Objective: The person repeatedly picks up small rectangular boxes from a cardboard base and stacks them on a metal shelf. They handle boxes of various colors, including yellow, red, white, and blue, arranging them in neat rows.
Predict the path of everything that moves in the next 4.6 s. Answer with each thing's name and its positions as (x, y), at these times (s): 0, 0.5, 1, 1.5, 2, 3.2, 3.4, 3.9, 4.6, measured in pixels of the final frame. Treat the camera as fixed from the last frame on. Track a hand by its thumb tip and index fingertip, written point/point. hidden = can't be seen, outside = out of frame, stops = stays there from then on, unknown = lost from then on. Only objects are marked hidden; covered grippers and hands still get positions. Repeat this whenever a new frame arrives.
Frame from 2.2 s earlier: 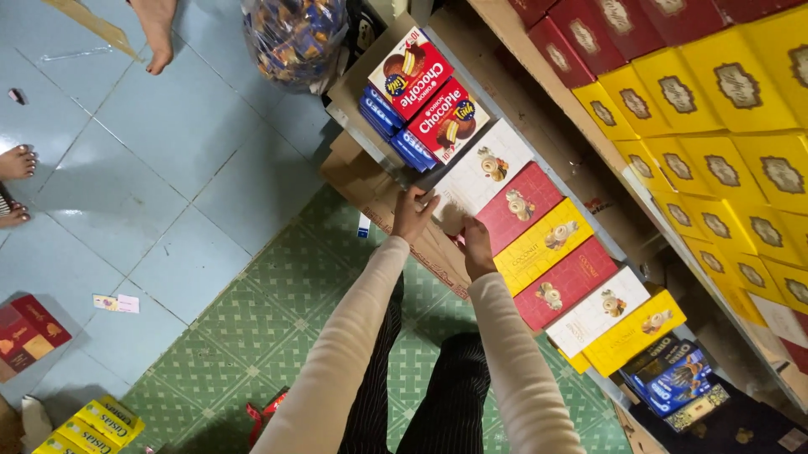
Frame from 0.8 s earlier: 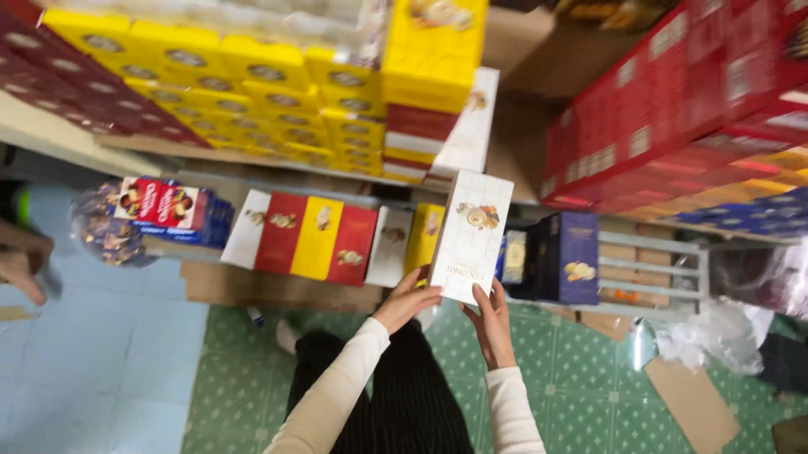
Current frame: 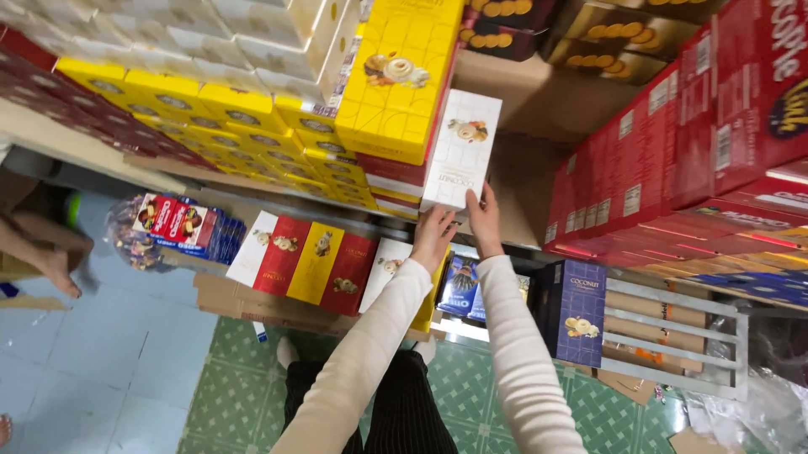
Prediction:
white Coconut box: (461, 150) (471, 197) (471, 197) (471, 197) (471, 197) (471, 197) (471, 197) (471, 197) hidden
red Coconut box: (283, 255) (283, 255) (283, 255) (273, 251) (274, 252) (408, 297) (450, 311) (507, 326) (607, 319)
yellow Coconut box: (314, 262) (314, 262) (314, 262) (314, 262) (314, 262) (327, 257) (327, 254) (323, 305) (498, 150)
left hand: (446, 201)/(441, 200) (353, 256)/(367, 262) (253, 292)/(253, 292) (255, 274)/(254, 279) (250, 272)/(254, 276) (334, 288)/(302, 274) (337, 284)/(305, 265) (322, 355)/(287, 317) (542, 218)/(485, 183)
right hand: (465, 189)/(480, 178) (393, 270)/(396, 271) (246, 285)/(261, 284) (231, 268)/(261, 274) (216, 273)/(231, 273) (384, 327)/(399, 319) (423, 347)/(437, 335) (494, 378)/(495, 361) (622, 402)/(610, 373)

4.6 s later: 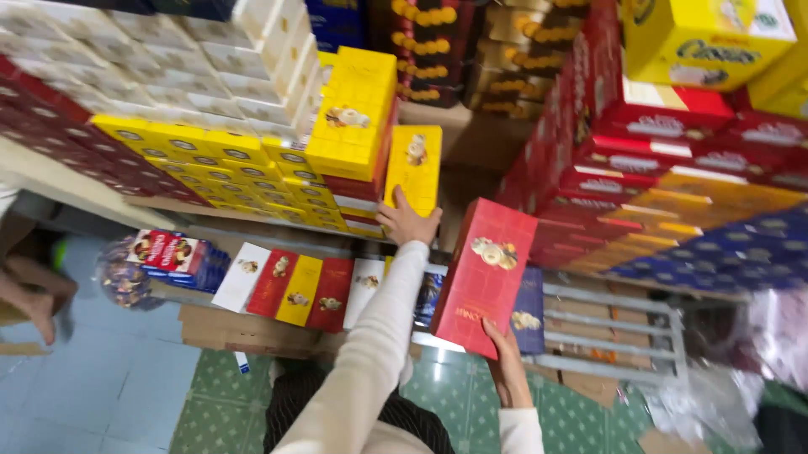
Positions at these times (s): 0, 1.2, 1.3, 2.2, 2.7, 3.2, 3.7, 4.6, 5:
red Coconut box: (486, 276) (405, 148) (405, 146) (396, 177) (396, 177) (396, 177) (396, 177) hidden hidden
red Coconut box: (331, 294) (331, 294) (331, 294) (331, 294) (335, 294) (335, 305) (450, 208) (465, 197) (465, 197)
left hand: (441, 212)/(399, 190) (414, 221)/(412, 206) (414, 214)/(413, 196) (304, 322)/(300, 313) (308, 296)/(303, 296) (288, 311)/(288, 305) (367, 243)/(343, 213) (319, 195)/(307, 184) (346, 308)/(338, 301)
right hand: (486, 322)/(485, 310) (413, 175)/(426, 171) (419, 177)/(429, 169) (327, 320)/(336, 318) (309, 301)/(323, 305) (301, 314)/(324, 312) (408, 256)/(439, 236) (421, 212)/(434, 205) (363, 317)/(371, 315)

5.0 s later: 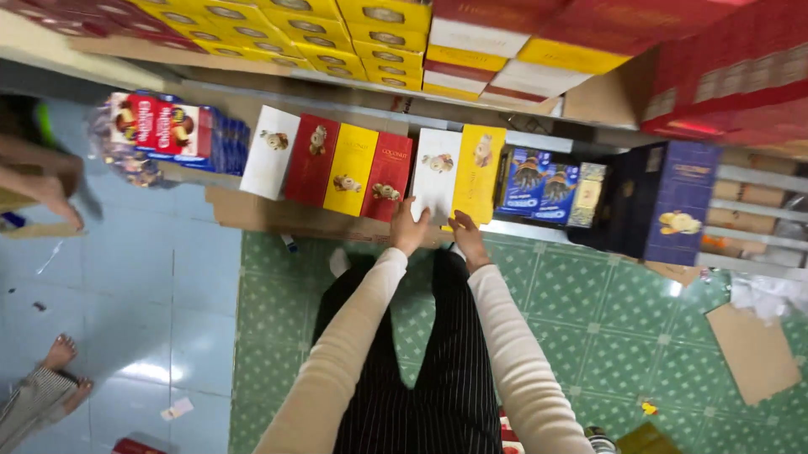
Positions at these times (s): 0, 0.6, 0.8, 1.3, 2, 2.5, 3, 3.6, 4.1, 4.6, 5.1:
white Coconut box: (436, 174) (434, 167) (426, 176) (567, 252) outside outside hidden hidden hidden hidden outside
yellow Coconut box: (478, 174) (478, 174) (478, 174) (478, 174) (478, 174) (478, 174) (480, 173) (473, 172) (515, 211) (592, 70) (583, 38)
left hand: (432, 210)/(416, 199) (418, 198)/(408, 196) (405, 204)/(401, 200) (514, 341)/(505, 290) outside (783, 67)/outside (501, 234)/(490, 214) (479, 189)/(461, 193) (515, 246)/(494, 233) (616, 119)/(574, 125) (607, 82)/(585, 79)
right hand: (449, 218)/(455, 211) (430, 192)/(447, 196) (427, 208)/(444, 204) (557, 352)/(594, 316) outside outside (524, 221)/(516, 230) (475, 200)/(489, 202) (536, 260)/(543, 251) (638, 125)/(642, 115) (598, 91)/(607, 83)

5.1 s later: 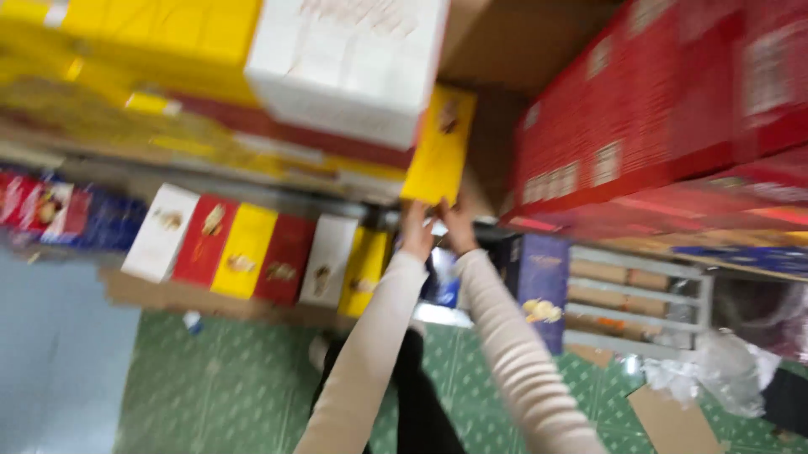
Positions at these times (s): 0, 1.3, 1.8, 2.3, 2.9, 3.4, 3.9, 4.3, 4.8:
yellow Coconut box: (441, 145) (435, 180) (435, 180) hidden hidden hidden hidden hidden hidden
yellow Coconut box: (364, 271) (362, 274) (419, 279) (445, 142) (443, 194) stops
white Coconut box: (328, 260) (328, 260) (328, 260) (328, 260) (328, 260) (329, 254) (335, 261) (316, 276) (457, 297)
left hand: (433, 187)/(424, 181) (326, 303)/(318, 299) (373, 351)/(346, 332) (420, 200)/(409, 200) (355, 270)/(354, 269) (303, 286)/(288, 278) (313, 270)/(307, 264) (294, 301)/(288, 286) (427, 360)/(410, 318)
right hand: (441, 191)/(455, 184) (339, 299)/(359, 307) (402, 359)/(418, 339) (454, 192)/(473, 185) (376, 274)/(377, 271) (303, 281)/(327, 280) (308, 274)/(333, 283) (308, 309)/(330, 297) (460, 371)/(473, 332)

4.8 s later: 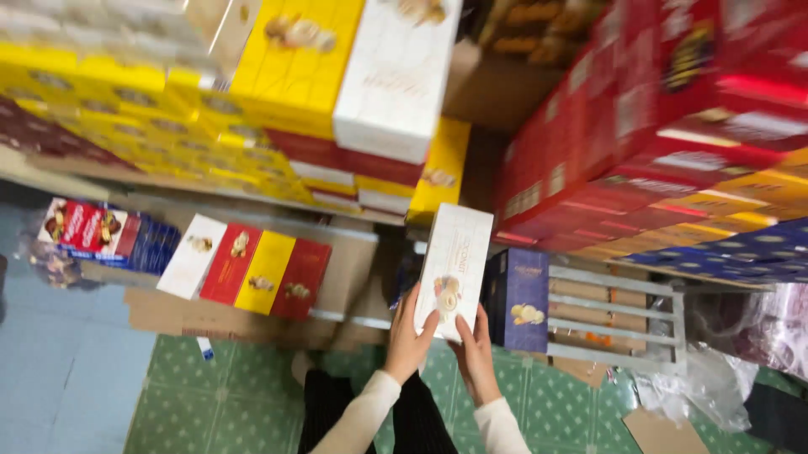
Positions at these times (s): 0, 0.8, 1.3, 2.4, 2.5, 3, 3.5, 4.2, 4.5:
white Coconut box: (454, 271) (446, 179) (446, 179) (446, 179) (446, 179) (446, 179) hidden hidden hidden
red Coconut box: (300, 279) (300, 279) (300, 279) (309, 279) (316, 284) (459, 303) (474, 157) (472, 174) (472, 174)
left hand: (434, 313)/(420, 285) (449, 266)/(447, 230) (317, 316)/(303, 297) (302, 303)/(290, 298) (308, 312)/(293, 302) (450, 386)/(460, 337) (484, 234)/(504, 191) (350, 307)/(341, 287) (267, 316)/(254, 305)
right hand: (459, 319)/(468, 298) (451, 227)/(456, 218) (319, 303)/(322, 302) (289, 286)/(311, 294) (302, 296)/(319, 300) (458, 348)/(461, 335) (497, 186)/(490, 191) (368, 297)/(366, 292) (276, 297)/(286, 297)

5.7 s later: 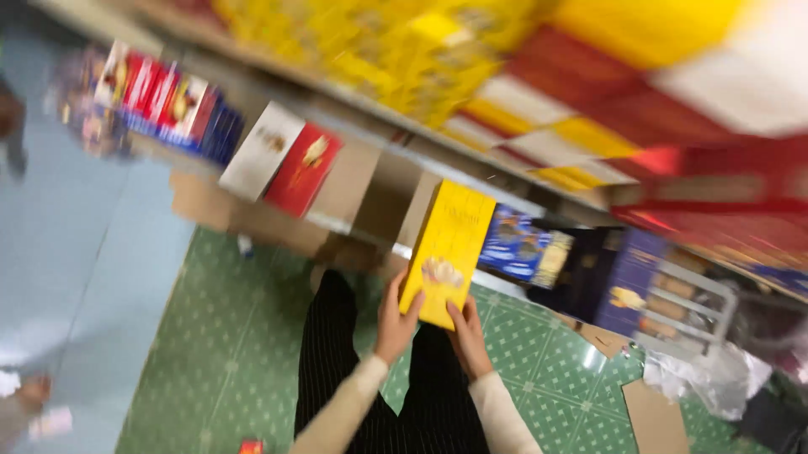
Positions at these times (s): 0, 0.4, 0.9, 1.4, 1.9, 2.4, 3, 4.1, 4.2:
yellow Coconut box: (447, 252) (744, 270) (762, 85) (775, 118) stops
red Coconut box: (303, 168) (303, 168) (303, 168) (303, 168) (303, 168) (303, 168) (292, 159) (770, 383) outside
white Coconut box: (263, 150) (263, 150) (263, 150) (263, 150) (263, 150) (263, 150) (260, 144) (729, 358) outside
left hand: (422, 290)/(405, 267) (717, 350)/(722, 304) (738, 208)/(791, 151) (639, 249)/(665, 205) (317, 234)/(303, 218) (260, 183)/(241, 159) (239, 173)/(243, 154) outside/(685, 375) (697, 434)/(775, 372)
right hand: (451, 302)/(451, 294) (732, 349)/(735, 306) (750, 130)/(741, 119) (736, 176)/(719, 173) (320, 220)/(321, 216) (284, 188)/(309, 196) (264, 163)/(298, 180) outside outside

